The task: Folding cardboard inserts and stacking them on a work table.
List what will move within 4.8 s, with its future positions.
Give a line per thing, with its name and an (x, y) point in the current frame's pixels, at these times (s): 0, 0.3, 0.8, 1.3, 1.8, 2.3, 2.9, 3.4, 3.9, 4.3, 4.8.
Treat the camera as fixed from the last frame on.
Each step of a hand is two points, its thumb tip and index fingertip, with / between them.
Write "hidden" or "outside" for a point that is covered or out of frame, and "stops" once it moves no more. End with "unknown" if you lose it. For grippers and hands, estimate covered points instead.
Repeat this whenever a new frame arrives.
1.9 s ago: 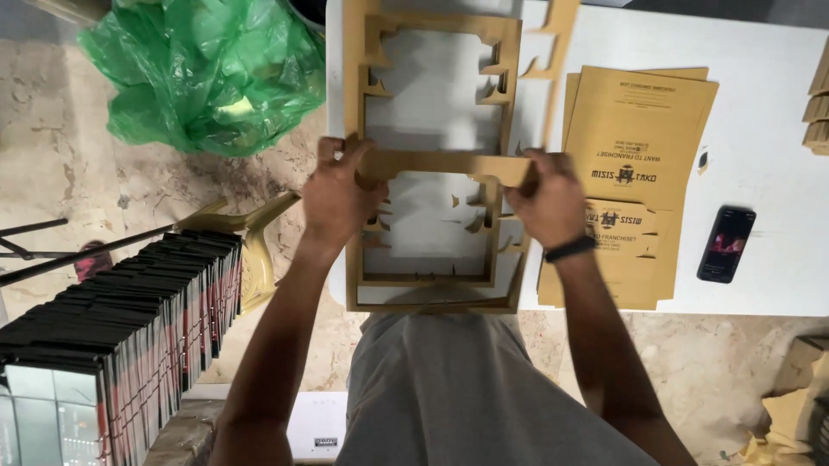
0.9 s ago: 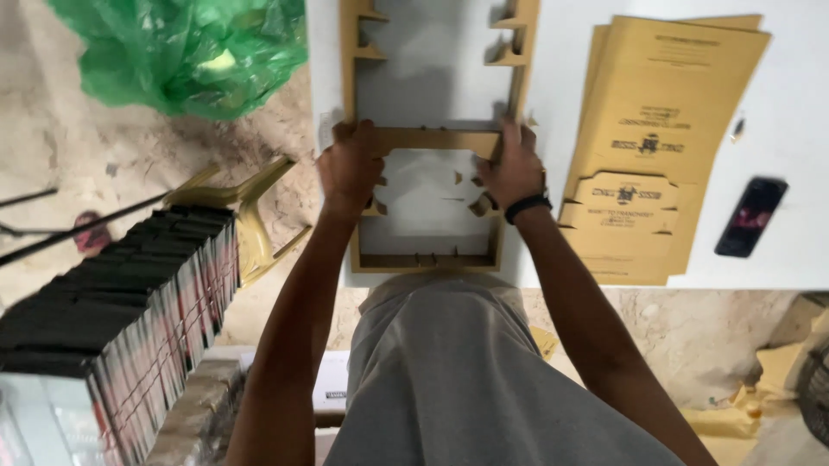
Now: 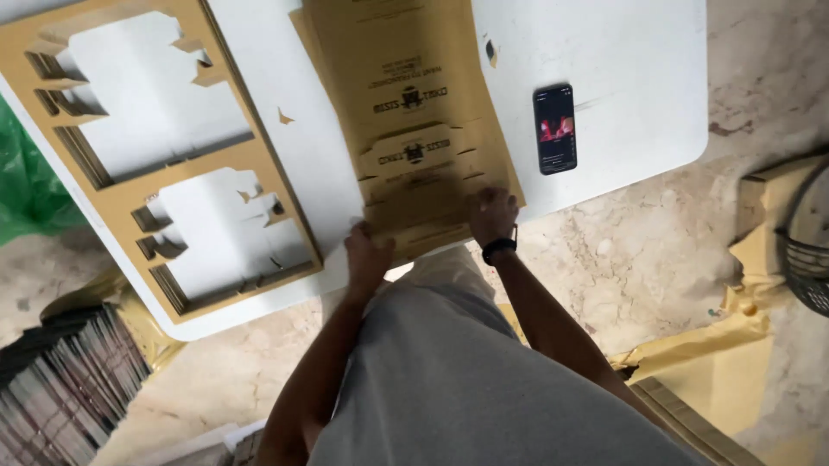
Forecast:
bunch of printed die-cut cardboard inserts: (421, 185) (427, 195) (434, 193) (433, 194) (454, 171) (475, 205) (508, 185) (602, 42) outside outside outside
stack of long printed cardboard sheets: (404, 104) (404, 104) (404, 104) (404, 104) (404, 104) (404, 104) (404, 104) (404, 104) (404, 104) (420, 118) (421, 122)
left hand: (391, 238)/(363, 222) (379, 229)/(361, 234) (397, 230)/(371, 234) (382, 235)/(371, 228) (397, 233)/(388, 227) (419, 223)/(414, 211) (427, 235)/(444, 217) (447, 154)/(420, 126) (446, 220)/(416, 185) (419, 189)/(390, 139) (408, 228)/(378, 220)
right hand: (474, 204)/(492, 199) (466, 202)/(471, 201) (477, 200)/(480, 193) (476, 200)/(477, 193) (508, 172)/(511, 164) (501, 183)/(502, 160) (557, 191)/(580, 130) (620, 100)/(622, 89) outside (613, 73)/(614, 76) (498, 195)/(506, 171)

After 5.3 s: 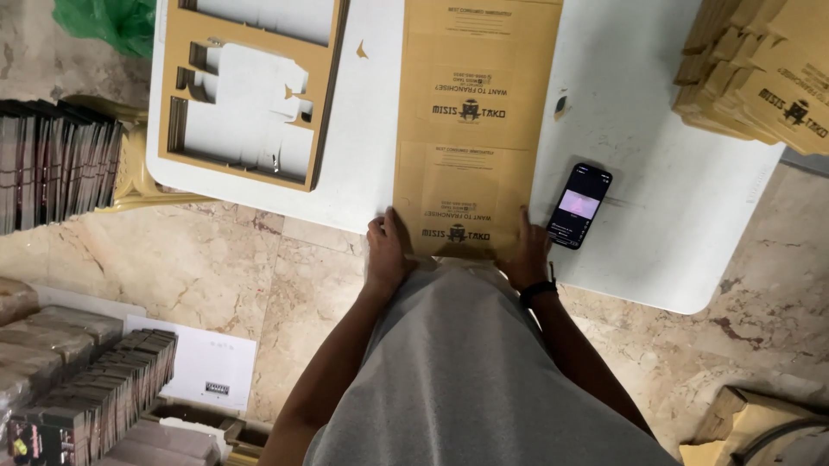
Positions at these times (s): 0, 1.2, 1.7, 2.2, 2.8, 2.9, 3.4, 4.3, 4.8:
stack of long printed cardboard sheets: (469, 132) (453, 150) (455, 148) (456, 139) (466, 58) (464, 58) (461, 133) (454, 145) (453, 149)
left hand: (418, 262)/(388, 209) (389, 246)/(377, 229) (381, 267)/(374, 229) (388, 259)/(375, 224) (394, 186)/(379, 154) (392, 177)/(378, 154) (385, 221)/(384, 214) (393, 212)/(383, 212) (392, 207)/(389, 211)
right hand: (497, 262)/(523, 210) (498, 254)/(514, 235) (492, 275)/(492, 242) (492, 270)/(496, 234) (486, 203)/(511, 156) (497, 188)/(521, 157) (509, 246)/(517, 228) (399, 195)/(410, 215) (397, 212)/(410, 230)

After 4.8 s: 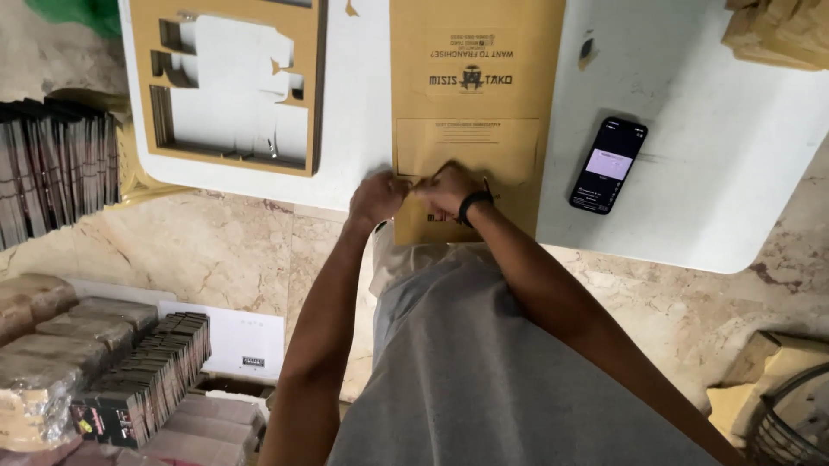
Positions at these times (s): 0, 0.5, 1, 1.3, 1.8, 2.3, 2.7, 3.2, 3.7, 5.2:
left hand: (404, 180)/(402, 184) (408, 180)/(399, 180) (410, 172)/(397, 192) (409, 185)/(398, 192) (415, 182)/(413, 186) (417, 192)/(406, 198) (413, 182)/(407, 189) (415, 193)/(401, 192) (418, 178)/(404, 165) (525, 168)/(491, 106)
right hand: (411, 186)/(427, 205) (416, 190)/(428, 200) (422, 184)/(427, 198) (423, 180)/(425, 195) (420, 184)/(433, 197) (428, 196)/(444, 200) (434, 204)/(443, 207) (432, 203)/(438, 212) (431, 190)/(439, 202) (509, 211)/(516, 217)

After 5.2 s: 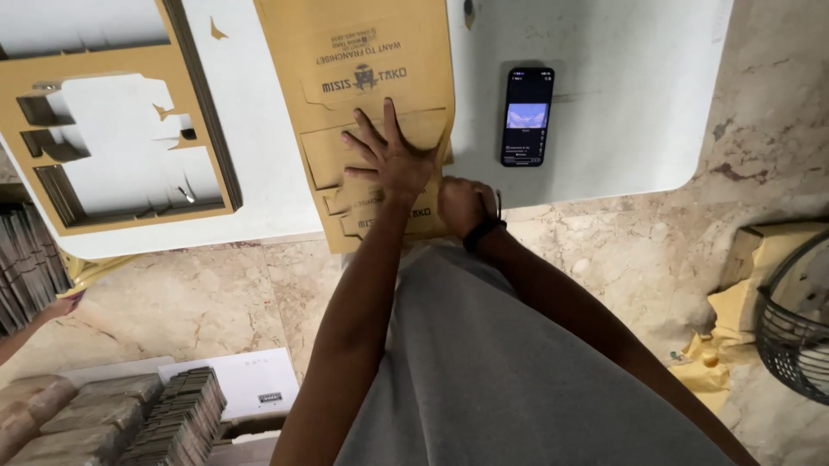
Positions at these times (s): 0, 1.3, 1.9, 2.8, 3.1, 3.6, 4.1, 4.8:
stack of long printed cardboard sheets: (370, 114) (373, 115) (377, 118) (376, 118) (374, 116) (388, 130) (403, 57) (378, 118)
bunch of printed die-cut cardboard inserts: hidden hidden hidden (389, 180) (390, 174) (402, 188) (596, 133) outside
left hand: (446, 150)/(389, 100) (440, 182)/(408, 123) (431, 184)/(413, 124) (431, 256)/(428, 215) (408, 222)/(412, 212) (397, 164)/(395, 161) (356, 123)/(354, 131) (389, 236)/(387, 227)
right hand: (446, 195)/(457, 200) (442, 166)/(448, 178) (442, 163)/(439, 176) (451, 198)/(450, 183) (462, 211)/(460, 215) (439, 206)/(444, 198) (659, 184)/(663, 163) outside

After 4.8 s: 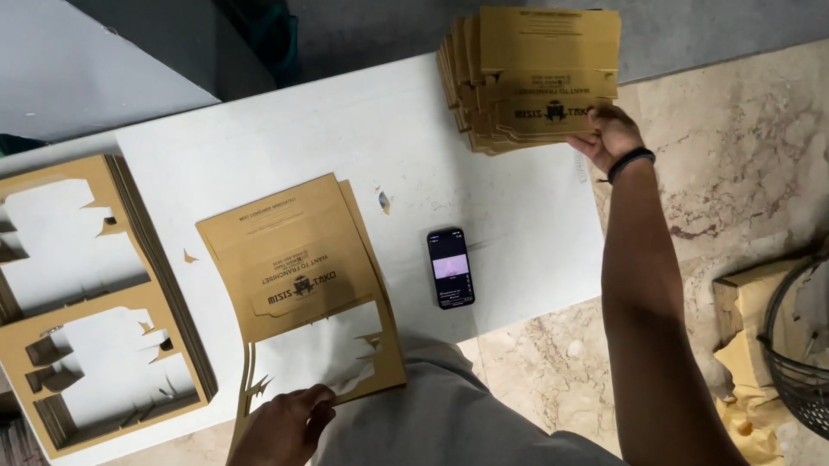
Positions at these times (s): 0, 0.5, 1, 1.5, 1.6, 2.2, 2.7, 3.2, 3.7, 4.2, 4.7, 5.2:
stack of long printed cardboard sheets: (311, 308) (325, 290) (317, 277) (316, 266) (296, 244) outside outside outside outside (296, 330) (323, 280) (320, 287)
bunch of printed die-cut cardboard inserts: (547, 75) (549, 76) (533, 74) (528, 102) stops
left hand: (331, 413)/(330, 404) (318, 382)/(322, 374) (319, 375)/(323, 373) (303, 373)/(307, 348) (274, 377)/(274, 327) unknown
right hand: (590, 116)/(592, 108) (608, 96)/(623, 100) (599, 35)/(596, 48) (589, 68)/(609, 52) (518, 137)/(526, 133) (374, 317)/(395, 276) (371, 329)/(380, 276) (332, 370)/(319, 338) (349, 370)/(343, 344) (376, 311)/(385, 299) (385, 302)/(396, 292) (393, 310)/(404, 298)

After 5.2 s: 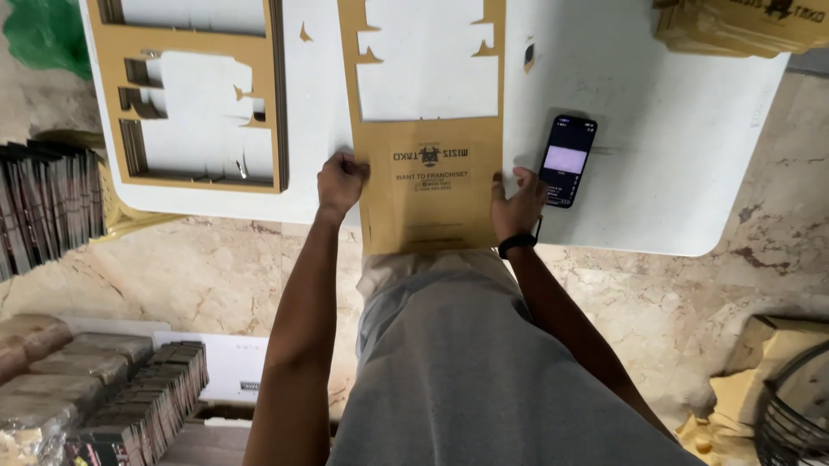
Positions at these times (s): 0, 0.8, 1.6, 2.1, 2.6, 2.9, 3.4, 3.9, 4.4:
left hand: (365, 167)/(358, 166) (370, 154)/(364, 158) (379, 147)/(371, 148) (377, 167)/(363, 186) (362, 178)/(358, 168) (372, 189)/(369, 174) (386, 212)/(371, 185) (391, 199)/(374, 181) (386, 179)/(369, 168)
right hand: (491, 182)/(508, 174) (375, 163)/(388, 183) (383, 156)/(391, 179) (395, 167)/(395, 185) (366, 178)/(378, 197) (377, 181)/(386, 199) (386, 215)/(395, 223) (390, 214)/(396, 225) (390, 183)/(394, 204)

